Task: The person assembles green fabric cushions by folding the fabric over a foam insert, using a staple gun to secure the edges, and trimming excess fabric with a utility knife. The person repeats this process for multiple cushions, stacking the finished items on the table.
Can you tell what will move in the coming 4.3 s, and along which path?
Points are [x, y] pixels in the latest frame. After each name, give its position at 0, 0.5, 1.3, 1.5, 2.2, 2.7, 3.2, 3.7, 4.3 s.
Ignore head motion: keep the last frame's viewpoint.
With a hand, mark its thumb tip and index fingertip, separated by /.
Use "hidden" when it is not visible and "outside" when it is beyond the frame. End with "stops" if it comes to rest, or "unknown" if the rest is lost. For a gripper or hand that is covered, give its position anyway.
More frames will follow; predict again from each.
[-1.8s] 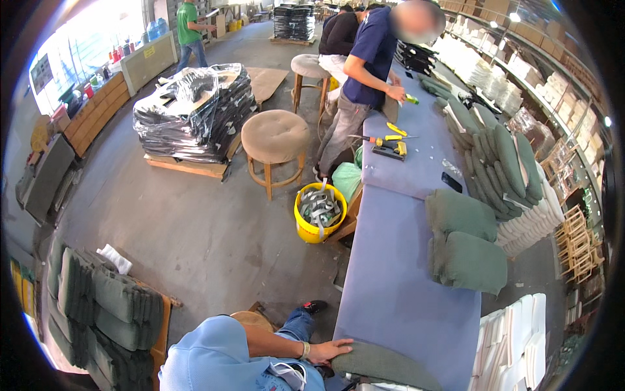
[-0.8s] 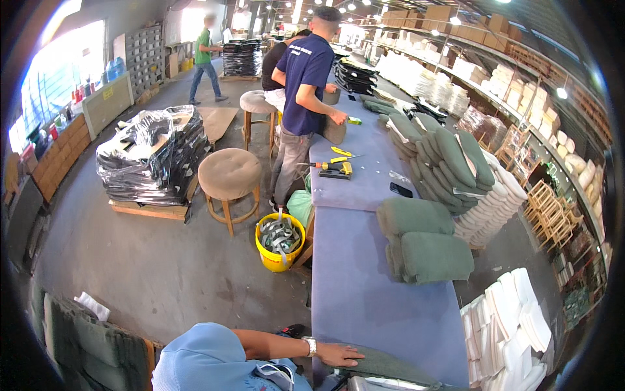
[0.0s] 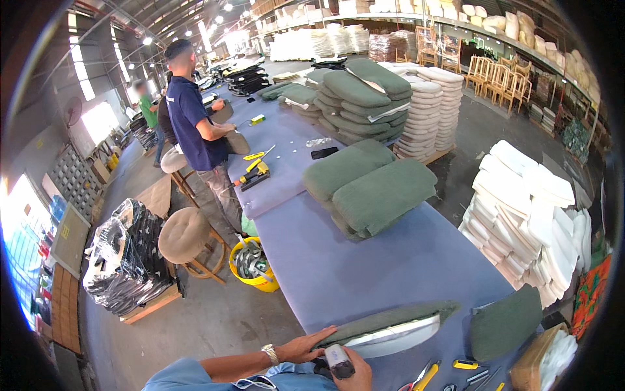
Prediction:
green fabric cushion with white lining: [389, 329] [373, 307] [383, 307] [387, 312] [388, 314] [387, 313] [385, 317] stops
silver pneumatic staple gun: [339, 362] [342, 354] [355, 354] [359, 359] [370, 371] [360, 368] [358, 374] [360, 370] [355, 373]
left hand: [323, 352]/[334, 328] [319, 348]/[321, 323] [335, 348]/[336, 323] [339, 352]/[341, 323] [337, 353]/[335, 324] [333, 354]/[338, 324] [334, 360]/[340, 329] [336, 356]/[332, 325] [334, 361]/[335, 330]
right hand: [333, 366]/[342, 349] [340, 358]/[342, 340] [345, 359]/[351, 347] [347, 364]/[355, 352] [353, 373]/[366, 355] [345, 371]/[355, 351] [346, 375]/[355, 355] stops

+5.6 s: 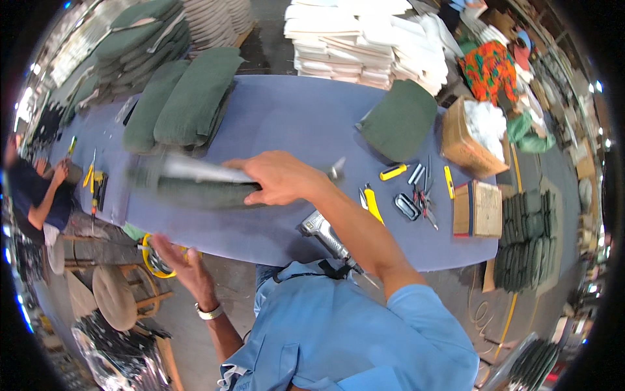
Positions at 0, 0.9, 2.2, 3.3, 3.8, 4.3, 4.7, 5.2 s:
green fabric cushion with white lining: [220, 184] [281, 193] [287, 201] [289, 206] [291, 208] [290, 206] [292, 207] [286, 207]
large yellow and black utility knife: [372, 204] [372, 199] [338, 135] [320, 138] [318, 143] [321, 152] [327, 172] [327, 191]
left hand: [196, 249]/[162, 237] [306, 282]/[273, 241] [292, 134]/[284, 135] [289, 134]/[285, 141] [291, 133]/[287, 139] [290, 131]/[287, 138] [290, 130]/[287, 137] [299, 124]/[299, 133]
right hand: [252, 201]/[234, 175] [370, 206]/[381, 200] [326, 131]/[323, 125] [305, 138]/[310, 127] [305, 142]/[311, 132] [308, 151]/[313, 140] [311, 170]/[316, 159] [313, 184]/[318, 173]

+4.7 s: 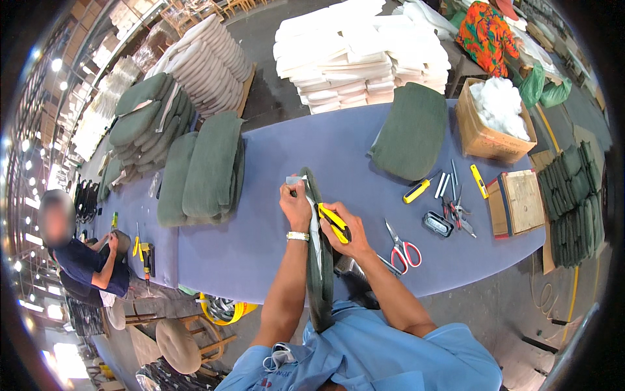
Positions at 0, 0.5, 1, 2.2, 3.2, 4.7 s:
green fabric cushion with white lining: [319, 254] [313, 255] [312, 256] [303, 257] [282, 270] [295, 244]
large yellow and black utility knife: [335, 223] [338, 237] [333, 239] [319, 273] [306, 342] [309, 344]
strip of excess green fabric: hidden hidden [312, 193] [301, 205] [303, 239] [306, 291]
left hand: [299, 183]/[300, 190] [306, 175]/[308, 184] [322, 199]/[307, 196] [307, 187]/[299, 192] [317, 195]/[314, 202] [308, 294]/[297, 298]
right hand: [323, 222]/[326, 209] [327, 235]/[330, 222] [321, 238]/[327, 226] [305, 272]/[313, 258] [297, 333]/[305, 320] [301, 336]/[308, 322]

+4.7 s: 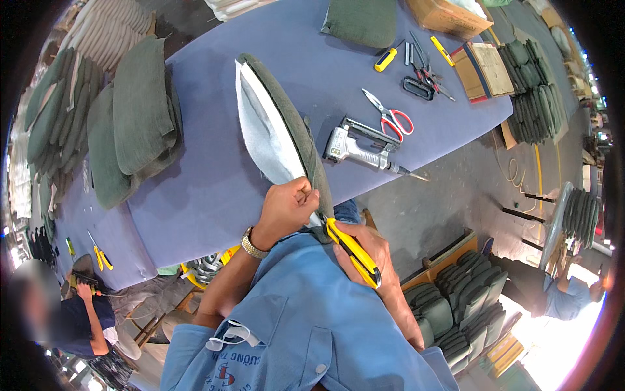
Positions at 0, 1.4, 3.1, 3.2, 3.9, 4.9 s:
green fabric cushion with white lining: [278, 137] [295, 124] [288, 142] [288, 139] [254, 127] [247, 135]
large yellow and black utility knife: [353, 252] hidden [379, 115] stops
strip of excess green fabric: [313, 191] [298, 156] hidden hidden hidden hidden
left hand: [317, 193]/[305, 203] [287, 169]/[292, 179] [294, 239]/[265, 215] [300, 238]/[270, 210] [277, 210]/[243, 176] outside
right hand: [337, 247]/[340, 225] [277, 97]/[278, 80] [288, 123]/[269, 101] [287, 118]/[270, 96] [240, 173]/[255, 170] [235, 203]/[252, 198]

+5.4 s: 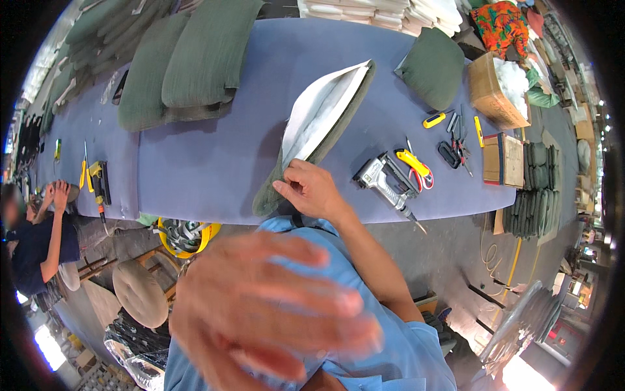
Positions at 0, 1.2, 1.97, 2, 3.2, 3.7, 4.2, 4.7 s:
green fabric cushion with white lining: [317, 127] [302, 120] [313, 124] [312, 124] [304, 157] [306, 175] stops
silver pneumatic staple gun: [386, 181] [368, 189] [413, 153] stops
left hand: [298, 369]/[327, 353] [261, 187]/[245, 167] [293, 184]/[271, 159] [294, 185]/[271, 160] [262, 218]/[266, 190] [260, 223]/[246, 205] [260, 232]/[246, 211] [324, 215]/[318, 194]
right hand: [276, 186]/[293, 188] [360, 206]/[370, 194] [412, 155]/[417, 157] [410, 154]/[418, 154] [387, 105]/[361, 95] [381, 136]/[376, 119] [375, 127]/[368, 113] [366, 125]/[361, 112]

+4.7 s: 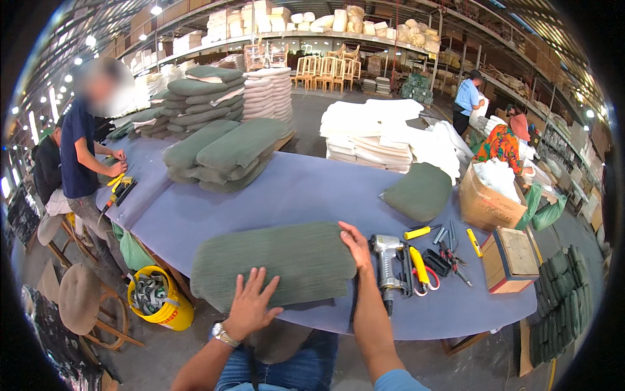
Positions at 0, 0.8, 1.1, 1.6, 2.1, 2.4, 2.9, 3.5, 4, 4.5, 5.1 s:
green fabric cushion with white lining: [273, 265] [270, 265] [270, 266] [268, 268] [263, 258] [264, 239] [271, 248] [266, 258] [264, 264] [270, 265] [272, 226]
left hand: [277, 312]/[274, 279] [342, 279]/[335, 276] [332, 288]/[340, 282] [325, 301]/[336, 281] [311, 285]/[321, 266] [315, 242]/[317, 234] [336, 259]/[343, 250] [347, 270]/[342, 263] [347, 275]/[350, 264] [349, 276]/[352, 264] [200, 238]/[189, 202]
right hand: [340, 234]/[339, 224] [344, 247]/[340, 240] [342, 248]/[340, 241] [346, 245]/[338, 239] [359, 234]/[337, 233] [364, 227]/[338, 225] [371, 248]/[348, 241] [372, 261]/[357, 259] [355, 278]/[361, 265] [354, 276]/[357, 264] [350, 207]/[357, 209]

